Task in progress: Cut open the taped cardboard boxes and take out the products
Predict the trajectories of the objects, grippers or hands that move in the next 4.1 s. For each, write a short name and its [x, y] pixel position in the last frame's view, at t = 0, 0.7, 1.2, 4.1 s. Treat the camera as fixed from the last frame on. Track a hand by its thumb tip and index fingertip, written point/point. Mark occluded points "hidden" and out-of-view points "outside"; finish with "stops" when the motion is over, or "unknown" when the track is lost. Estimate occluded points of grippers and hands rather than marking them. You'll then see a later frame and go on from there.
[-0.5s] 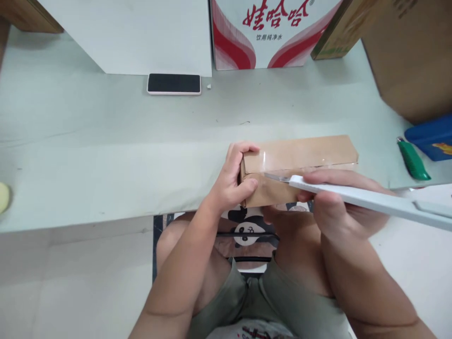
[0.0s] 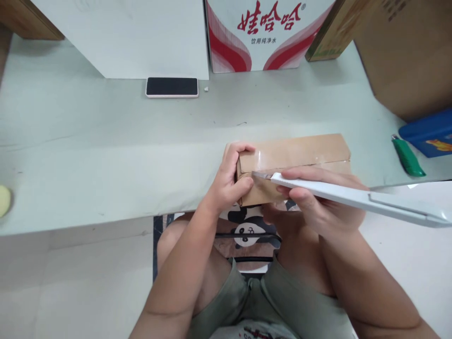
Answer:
long brown cardboard box: [293, 167] [291, 166] [295, 167] [307, 173]
white utility knife: [353, 198] [328, 168] [348, 171] [331, 148]
left hand: [254, 183]/[255, 153] [252, 177]/[252, 151] [255, 180]/[254, 152] [215, 155]/[227, 164]
right hand: [279, 190]/[275, 180] [282, 162]/[276, 173] [301, 161]/[296, 172] [416, 217]/[347, 186]

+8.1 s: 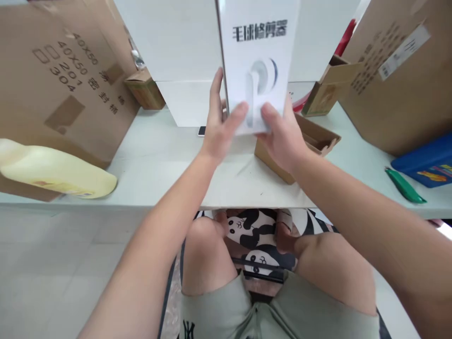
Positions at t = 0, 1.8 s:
white and teal lint remover box: [258, 61] [310, 106]
left hand: [247, 103]/[230, 79] [262, 144]/[261, 151]
right hand: [256, 91]/[262, 76] [315, 114]/[318, 113]

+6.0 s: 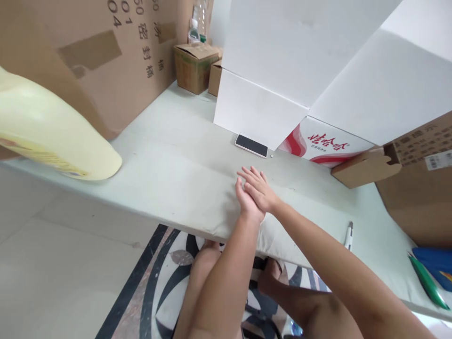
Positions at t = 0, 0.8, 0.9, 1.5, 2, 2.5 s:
taped brown cardboard box: [215, 78] [215, 78] [215, 78] [215, 78] [205, 91] [208, 91]

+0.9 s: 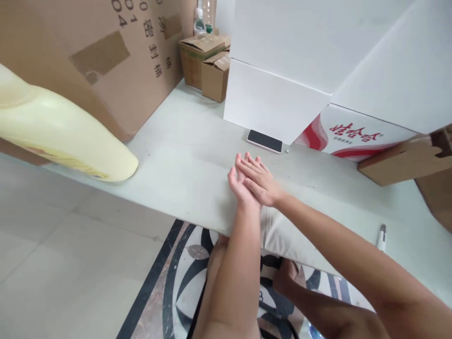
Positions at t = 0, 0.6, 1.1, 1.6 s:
left hand: [234, 166]/[244, 151] [218, 161]/[226, 148] [229, 161]/[240, 151] [224, 160]/[235, 149]
right hand: [241, 180]/[234, 163] [207, 110]/[206, 94] [208, 93]/[212, 76] [203, 83]/[212, 77]

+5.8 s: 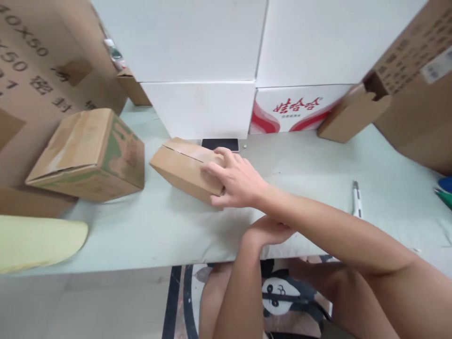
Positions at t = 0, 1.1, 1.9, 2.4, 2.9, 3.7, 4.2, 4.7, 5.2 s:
white utility knife: [357, 201] [357, 201] [357, 201] [357, 201] [357, 201] [427, 184] outside [429, 243] [440, 244]
taped brown cardboard box: [189, 169] [310, 174] [306, 185] [325, 195] [323, 196] [322, 201] [324, 201] [338, 202] [334, 204]
left hand: [305, 225]/[300, 213] [259, 182]/[249, 182] [243, 174]/[240, 169] [282, 196]/[264, 175] [286, 206]/[269, 172] [284, 204]/[271, 184] [291, 207]/[275, 188] [307, 210]/[283, 190] [303, 210]/[282, 190]
right hand: [216, 195]/[205, 168] [348, 207]/[344, 173] [330, 226]/[355, 171] [358, 228]/[371, 185] [383, 202]/[363, 181] [397, 192]/[394, 182] outside [358, 227]/[360, 226] [364, 219]/[368, 219]

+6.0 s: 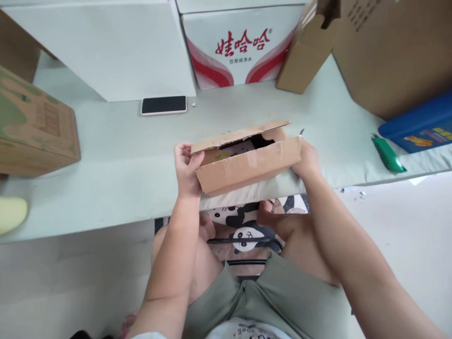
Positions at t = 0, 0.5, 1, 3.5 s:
taped brown cardboard box: [247, 158] [252, 157] [255, 163] [241, 165]
pink product box: [237, 151] [237, 151] [237, 151] [218, 58]
left hand: [201, 151]/[191, 149] [183, 162]/[217, 166] [176, 174]/[206, 175] unknown
right hand: [288, 152]/[287, 146] [314, 147]/[284, 148] [299, 180]/[281, 163] [265, 171]/[286, 158]

